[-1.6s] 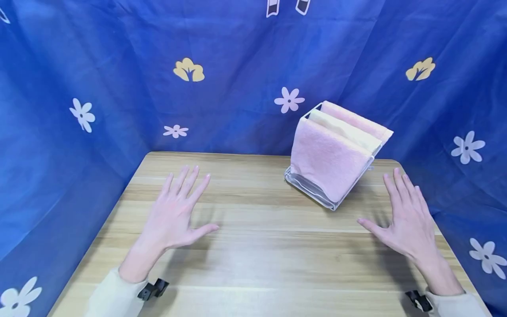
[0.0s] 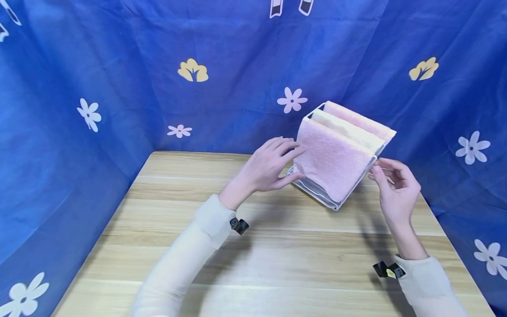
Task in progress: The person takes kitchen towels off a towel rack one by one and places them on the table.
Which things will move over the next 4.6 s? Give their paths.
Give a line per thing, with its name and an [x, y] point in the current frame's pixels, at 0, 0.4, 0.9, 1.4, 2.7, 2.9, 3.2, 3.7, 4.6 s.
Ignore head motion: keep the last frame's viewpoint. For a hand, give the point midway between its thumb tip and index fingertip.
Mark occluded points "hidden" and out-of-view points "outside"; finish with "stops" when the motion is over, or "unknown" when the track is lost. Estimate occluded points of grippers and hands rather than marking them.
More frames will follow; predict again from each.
pink towel: [333, 158] [333, 158] [333, 158] [334, 164] [334, 154] [335, 152] [336, 147] [336, 136] [332, 118]
left hand: [292, 162] [311, 150] [329, 139] [331, 139] [327, 127] [326, 125] [326, 118] [326, 105] [319, 82]

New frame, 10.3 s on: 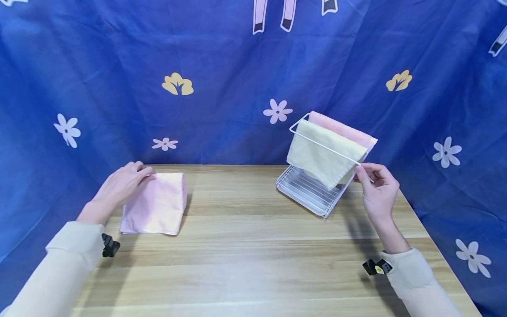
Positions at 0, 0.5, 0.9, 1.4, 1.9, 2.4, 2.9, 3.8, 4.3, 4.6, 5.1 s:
pink towel: [156, 203] [160, 199] [165, 196] [166, 198] [157, 203] stops
left hand: [137, 177] [148, 173] [154, 171] [156, 172] [170, 165] [202, 162] [235, 164] [293, 163] [315, 154] [321, 145] [321, 130]

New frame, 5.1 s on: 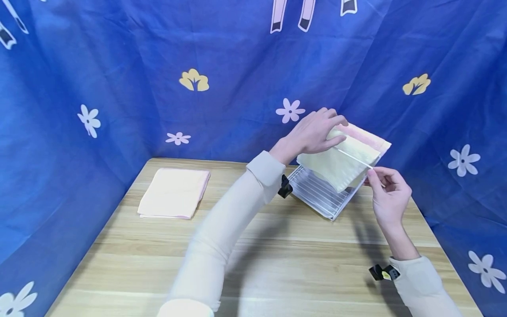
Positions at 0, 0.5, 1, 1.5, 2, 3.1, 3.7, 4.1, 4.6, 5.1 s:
pale yellow towel: [337, 158] [337, 158] [337, 157] [337, 156] [339, 154] [345, 144] [352, 130] [351, 121] [345, 111] [322, 103]
left hand: [334, 131] [333, 136] [334, 137] [333, 138] [333, 134] [334, 117] [334, 101] [332, 90] [323, 77] [301, 66]

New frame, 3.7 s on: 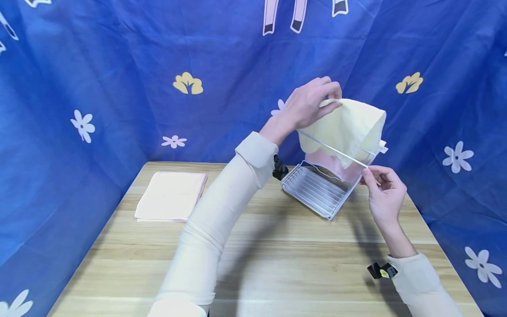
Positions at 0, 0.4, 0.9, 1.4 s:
pale yellow towel: [344, 129] [342, 120] [336, 110] [313, 103]
left hand: [327, 101] [324, 90] [315, 78] [293, 67]

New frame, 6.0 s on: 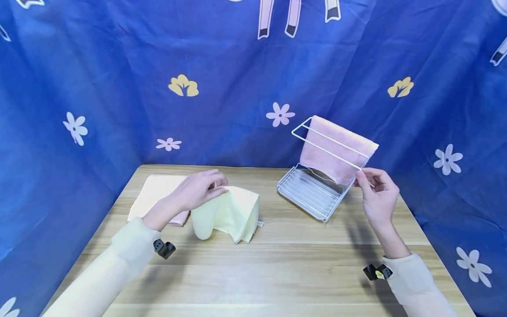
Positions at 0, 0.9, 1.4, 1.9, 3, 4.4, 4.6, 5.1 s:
pale yellow towel: [227, 212] [227, 207] [234, 208] [239, 205] [234, 200] stops
left hand: [213, 190] [215, 182] [225, 185] [230, 181] [224, 179] [248, 154] [257, 150] [286, 140]

